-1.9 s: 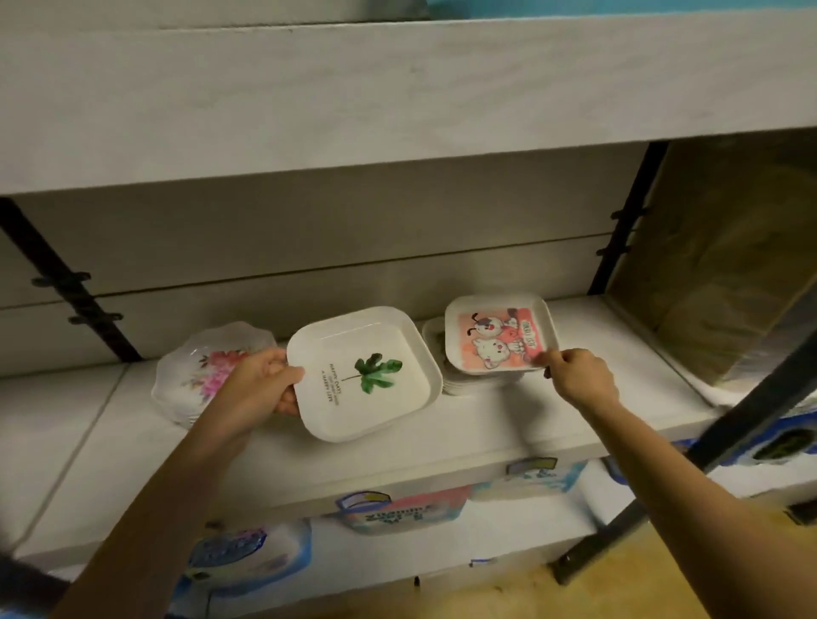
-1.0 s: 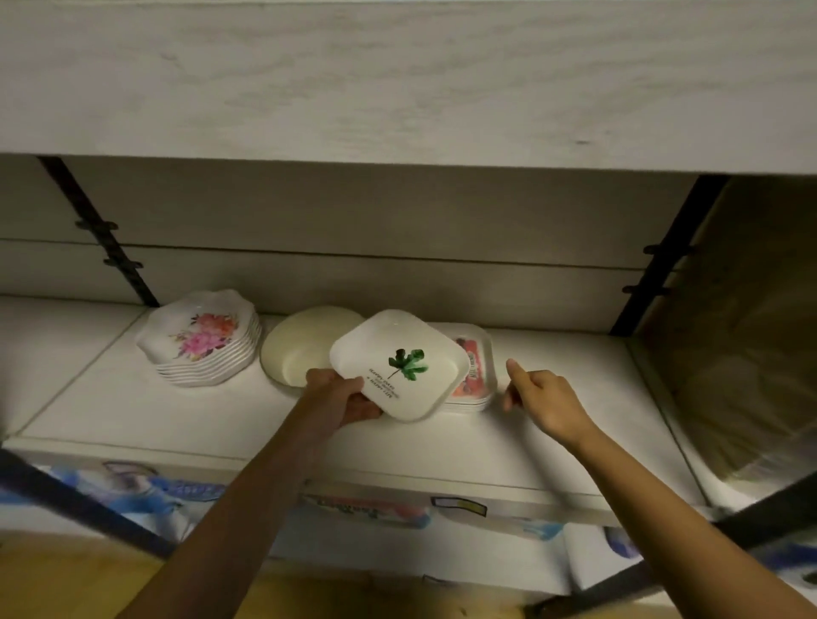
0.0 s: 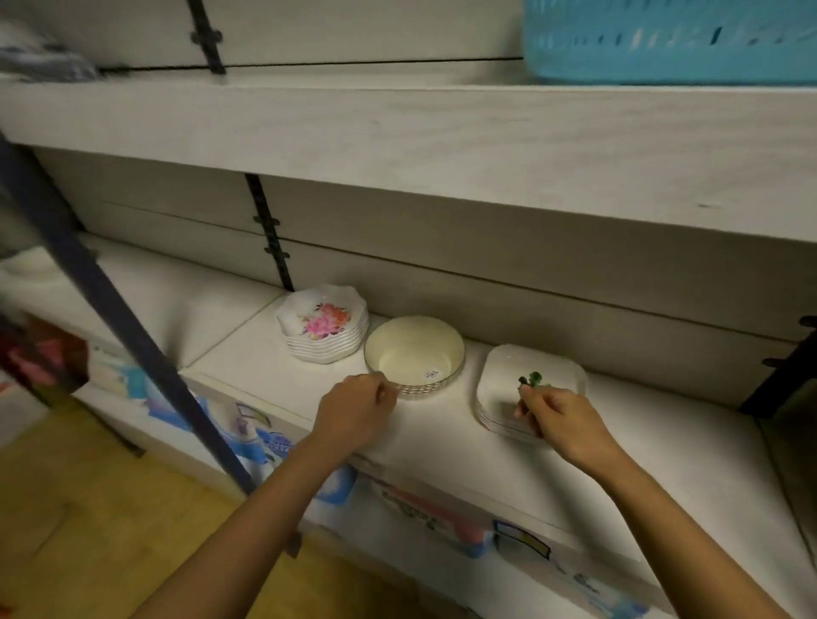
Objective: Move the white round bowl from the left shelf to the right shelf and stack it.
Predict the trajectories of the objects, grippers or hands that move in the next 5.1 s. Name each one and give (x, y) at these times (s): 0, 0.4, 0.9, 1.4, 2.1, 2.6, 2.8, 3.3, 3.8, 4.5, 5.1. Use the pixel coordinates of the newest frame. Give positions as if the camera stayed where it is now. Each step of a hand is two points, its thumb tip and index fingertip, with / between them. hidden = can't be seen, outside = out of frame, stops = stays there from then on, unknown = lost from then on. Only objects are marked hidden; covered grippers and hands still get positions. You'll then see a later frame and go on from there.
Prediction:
round white bowl: hidden (47, 259) (47, 259) (47, 259) (47, 259) (47, 259) (46, 259) (52, 262) (42, 247) (19, 273) outside
round white bowl: hidden hidden hidden hidden hidden hidden hidden hidden (25, 254) (16, 250) outside
left hand: (389, 382)/(384, 394) (213, 395)/(214, 405) outside outside outside outside outside outside (18, 262)/(5, 272) (10, 250)/outside (2, 297)/outside
right hand: (521, 382)/(513, 420) (353, 382)/(353, 402) (104, 385)/(108, 383) outside (7, 278)/(17, 282) (22, 253)/(37, 272) (32, 253)/(56, 271) (50, 257)/(53, 270) (40, 251)/(27, 264) (15, 293)/outside outside

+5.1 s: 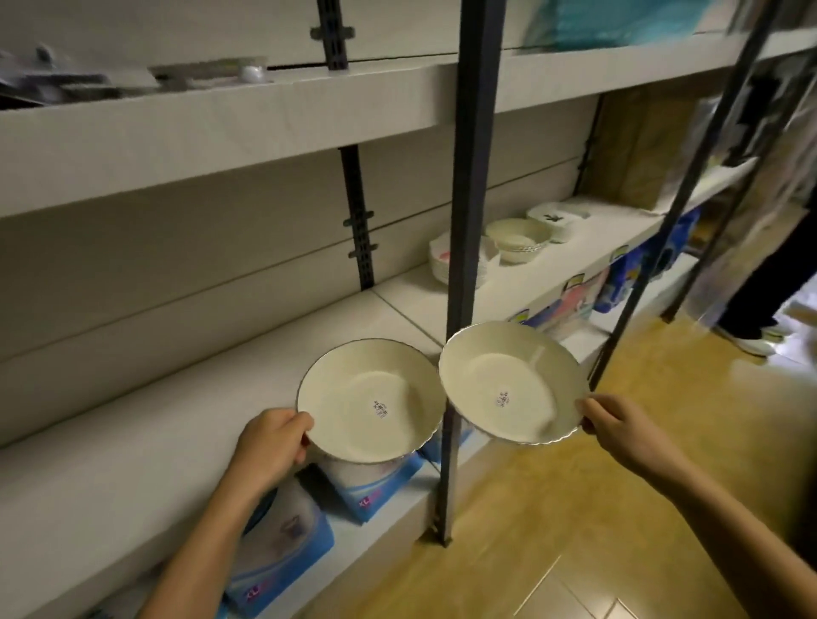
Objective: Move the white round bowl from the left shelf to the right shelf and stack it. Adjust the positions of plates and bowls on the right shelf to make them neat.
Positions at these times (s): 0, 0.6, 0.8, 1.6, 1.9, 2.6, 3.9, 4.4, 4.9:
round white bowl: (513, 382) (692, 355) (694, 318) (663, 228) (603, 216) (526, 225) hidden hidden hidden
round white bowl: (371, 400) (538, 350) (550, 318) (535, 251) (513, 243) (495, 233) (521, 227) stops
left hand: (308, 415)/(311, 444) (492, 344)/(498, 364) (509, 313)/(513, 336) (519, 256)/(534, 268) (506, 251)/(525, 260) (487, 241)/(505, 248) (498, 248)/(508, 270) (474, 270)/(460, 275) (457, 268)/(439, 264)
right hand: (576, 398)/(587, 427) (756, 387)/(762, 415) (750, 345)/(756, 369) (695, 237)/(700, 252) (634, 217)/(635, 234) (548, 220)/(550, 238) (566, 216)/(563, 233) (544, 227)/(540, 234) (539, 236)/(535, 241)

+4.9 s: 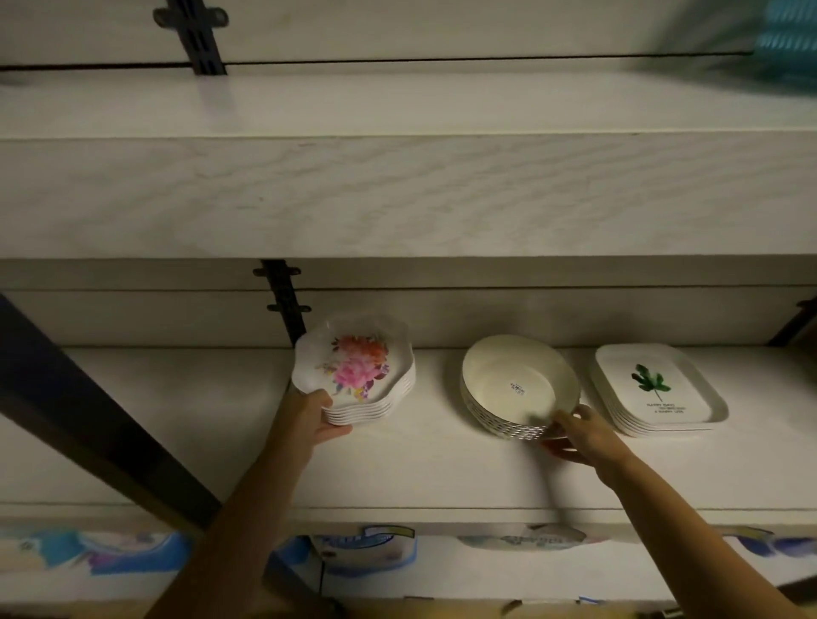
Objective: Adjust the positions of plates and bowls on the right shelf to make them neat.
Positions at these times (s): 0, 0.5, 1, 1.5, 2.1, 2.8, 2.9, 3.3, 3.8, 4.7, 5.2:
square white plate with green leaf print: (659, 385) (659, 385) (659, 385) (659, 385) (659, 385) (659, 385) (659, 385) (660, 382) (637, 387) (534, 430) (542, 431)
round white bowl: (521, 380) (395, 398) (372, 400) stops
stack of scalloped floral plates: (355, 368) (300, 358) (376, 353) (597, 380) outside outside stops
stack of round white bowls: (521, 394) (395, 412) (371, 411) stops
stack of square white plates: (655, 398) (655, 398) (655, 398) (655, 398) (655, 398) (655, 398) (655, 398) (658, 395) (636, 400) (533, 444) (540, 445)
left hand: (332, 405)/(332, 381) (270, 396)/(280, 376) (345, 387)/(354, 371) (571, 413)/(568, 389) (808, 435)/(783, 412) outside/(772, 437) (783, 418)/(767, 444) (629, 377)/(606, 376) (605, 402)/(599, 377) (487, 445)/(488, 413) (572, 392)/(564, 373)
right hand: (550, 413)/(554, 412) (424, 423)/(440, 416) (484, 422)/(480, 422) (711, 396)/(675, 388) outside outside outside (726, 382)/(706, 351) (699, 405)/(694, 370) (586, 463)/(584, 413) (723, 426)/(707, 400)

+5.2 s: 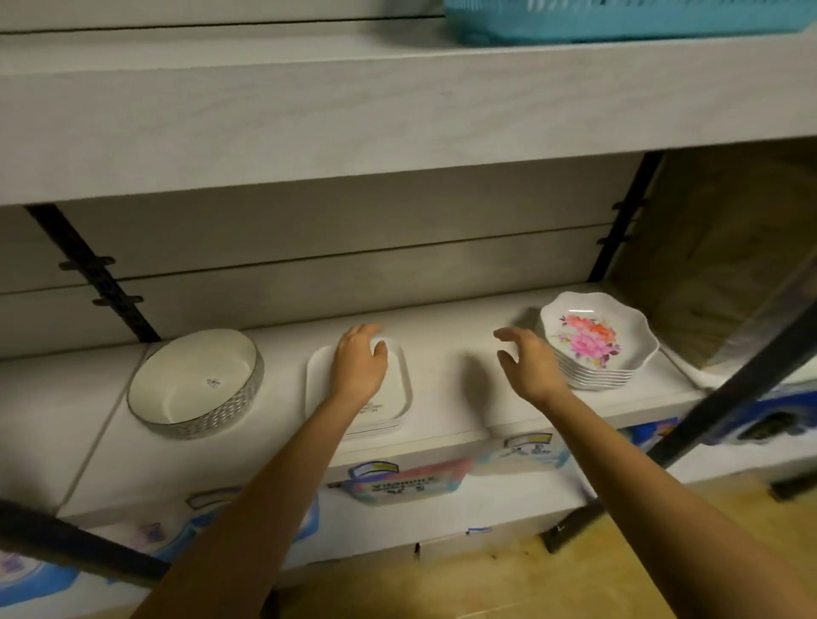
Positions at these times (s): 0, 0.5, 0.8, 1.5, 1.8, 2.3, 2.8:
stack of scalloped floral plates: (596, 340) (596, 340) (586, 335) (512, 354) (505, 359) stops
left hand: (378, 341)/(378, 326) (558, 325)/(561, 334) (551, 344)/(554, 339) (482, 371)/(476, 366) (379, 361)/(374, 351) (107, 401)/(94, 391) (142, 411)/(149, 381)
right hand: (503, 350)/(497, 331) (639, 352)/(640, 343) (629, 349)/(623, 338) (552, 361)/(547, 350) (513, 317)/(508, 297) (239, 374)/(260, 355) (229, 387)/(247, 364)

